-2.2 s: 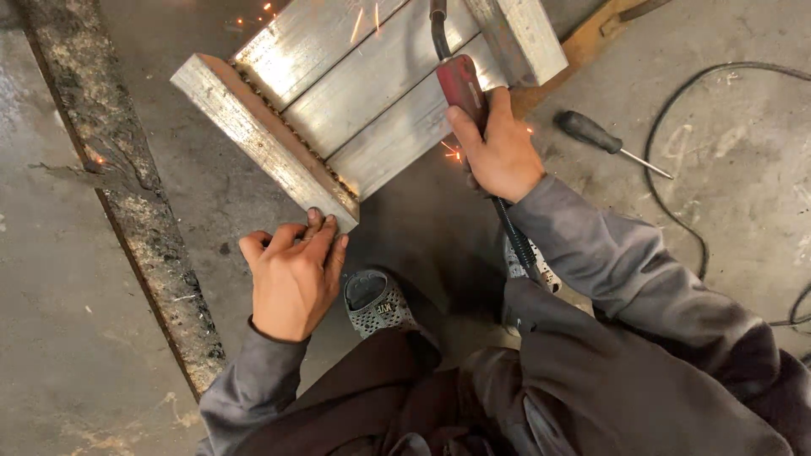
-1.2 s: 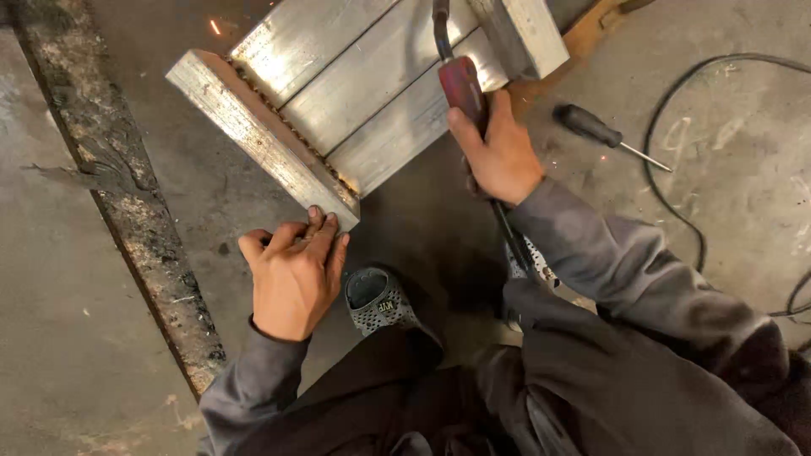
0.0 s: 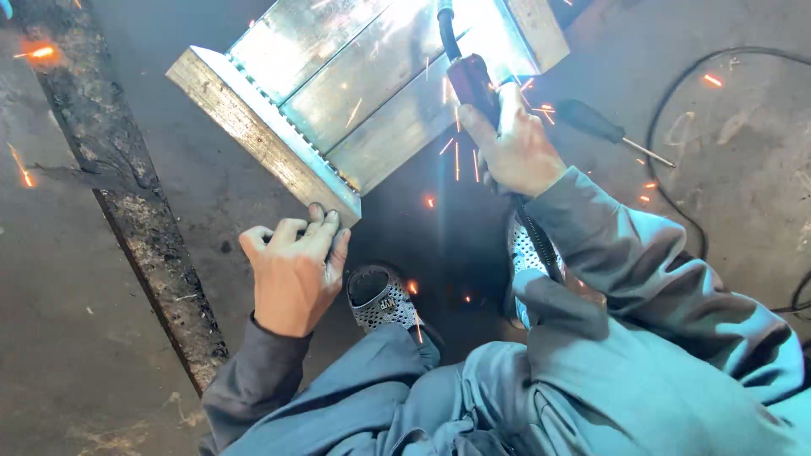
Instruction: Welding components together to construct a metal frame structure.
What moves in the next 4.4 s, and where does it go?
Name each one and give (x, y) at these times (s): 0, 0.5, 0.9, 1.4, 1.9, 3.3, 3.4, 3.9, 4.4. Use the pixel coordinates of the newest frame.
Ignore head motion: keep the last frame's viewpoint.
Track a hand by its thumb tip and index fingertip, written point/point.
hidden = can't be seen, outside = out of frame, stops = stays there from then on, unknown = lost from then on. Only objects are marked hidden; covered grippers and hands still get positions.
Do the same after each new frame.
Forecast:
red-handled welding torch: (475, 91) (483, 106) (476, 101) (473, 88) (475, 86) (490, 102) (491, 103) (491, 105) (490, 113)
right hand: (461, 109)/(487, 104) (471, 127)/(495, 126) (466, 119)/(486, 119) (461, 107)/(483, 109) (464, 113)/(487, 102) (481, 120)/(504, 123) (478, 121)/(503, 121) (482, 128)/(505, 117) (477, 135)/(502, 132)

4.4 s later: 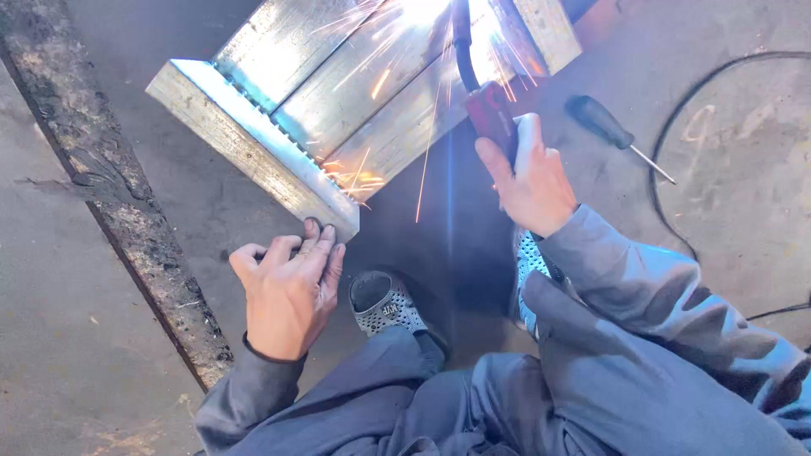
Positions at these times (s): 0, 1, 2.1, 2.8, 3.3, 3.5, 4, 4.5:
red-handled welding torch: (494, 119) (498, 131) (508, 143) (512, 149) (513, 151) (513, 151) (518, 158) (518, 159)
right hand: (480, 144)/(507, 138) (485, 153)/(514, 147) (495, 164)/(520, 161) (502, 172)/(527, 164) (500, 174)/(525, 168) (500, 173)/(526, 170) (508, 180)/(527, 170) (510, 181)/(535, 177)

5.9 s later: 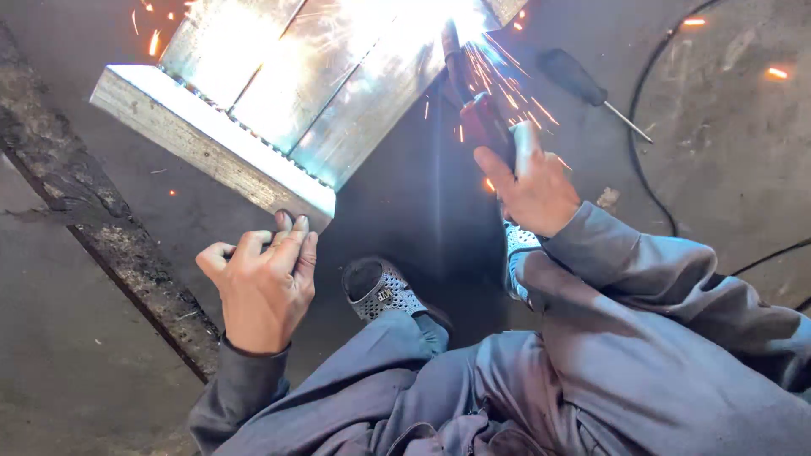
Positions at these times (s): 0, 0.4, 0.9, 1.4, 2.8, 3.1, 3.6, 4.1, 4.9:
red-handled welding torch: (489, 130) (496, 132) (500, 137) (500, 137) (503, 150) (507, 151) (508, 154) (508, 156) (536, 176)
right hand: (478, 153)/(507, 144) (489, 155)/(515, 147) (491, 159)/(519, 148) (493, 160)/(518, 147) (491, 171)/(521, 160) (498, 176)/(525, 165) (499, 178)/(528, 172) (497, 179)/(527, 173) (529, 208)/(536, 168)

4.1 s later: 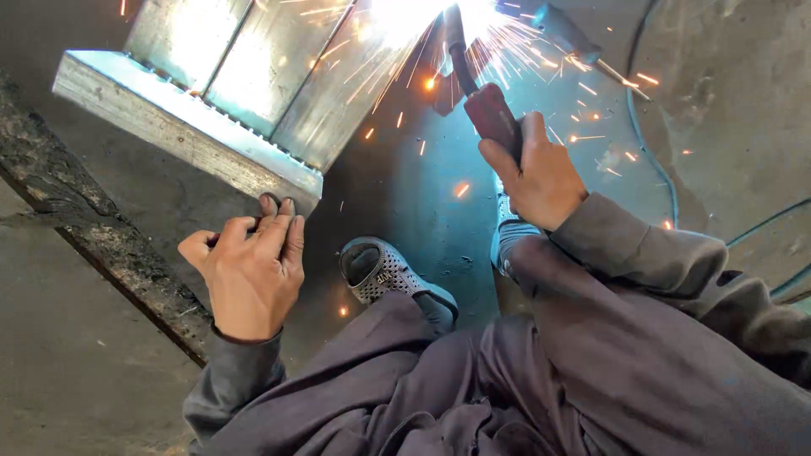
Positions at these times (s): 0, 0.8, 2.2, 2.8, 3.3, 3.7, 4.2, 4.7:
red-handled welding torch: (495, 122) (524, 137) outside outside (421, 7) (418, 10) (409, 25) (408, 26)
right hand: (485, 147)/(517, 138) (518, 172)/(524, 130) outside/(463, 42) outside/(448, 34) (421, 14)/(425, 41) (417, 10)/(437, 55) (409, 31)/(394, 22) (403, 28)/(425, 65)

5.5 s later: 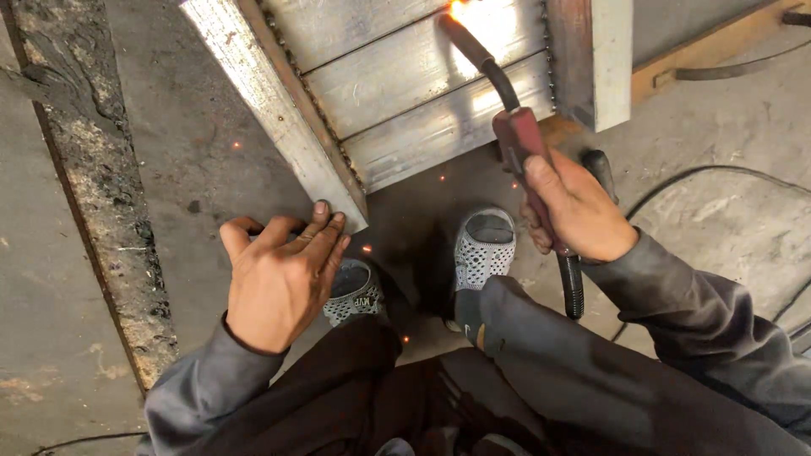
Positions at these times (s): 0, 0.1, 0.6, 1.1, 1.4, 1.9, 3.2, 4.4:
red-handled welding torch: (526, 147) (540, 142) (557, 130) (554, 128) (554, 130) (619, 136) (589, 115) (549, 131)
left hand: (343, 244)/(337, 217) (344, 244)/(338, 218) (344, 242)/(338, 216) (342, 243)/(340, 216) (343, 242)/(340, 216) (342, 238)/(340, 213) (342, 236)/(342, 208) (497, 225)/(518, 132)
right hand: (536, 158)/(506, 150) (547, 155)/(517, 144) (571, 138)/(544, 165) (568, 137)/(539, 165) (565, 138)/(538, 165) (642, 147)/(583, 157) (609, 117)/(567, 150) (568, 136)/(525, 144)

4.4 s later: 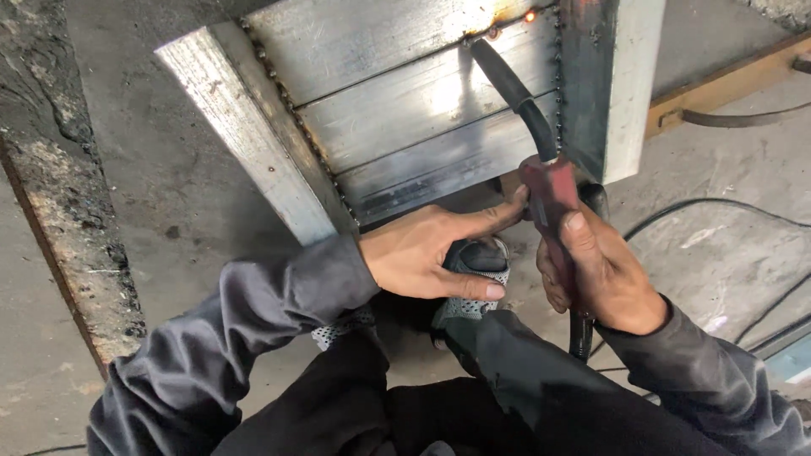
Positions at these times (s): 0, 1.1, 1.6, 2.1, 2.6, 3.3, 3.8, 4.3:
red-handled welding torch: (555, 200) (552, 200) (528, 205) (525, 202) (525, 204) (503, 206) stops
left hand: (497, 301)/(522, 194) (490, 312)/(517, 179) (469, 330)/(500, 197) (467, 327)/(493, 190) (469, 325)/(492, 216) (455, 347)/(474, 197) outside/(406, 397) (456, 349)/(474, 202)
right hand: (576, 216)/(528, 200) (571, 210)/(534, 213) (549, 222)/(508, 194) (547, 219)/(508, 194) (540, 218)/(515, 229) (521, 220)/(482, 193) (518, 211)/(491, 178) (519, 220)/(482, 178)

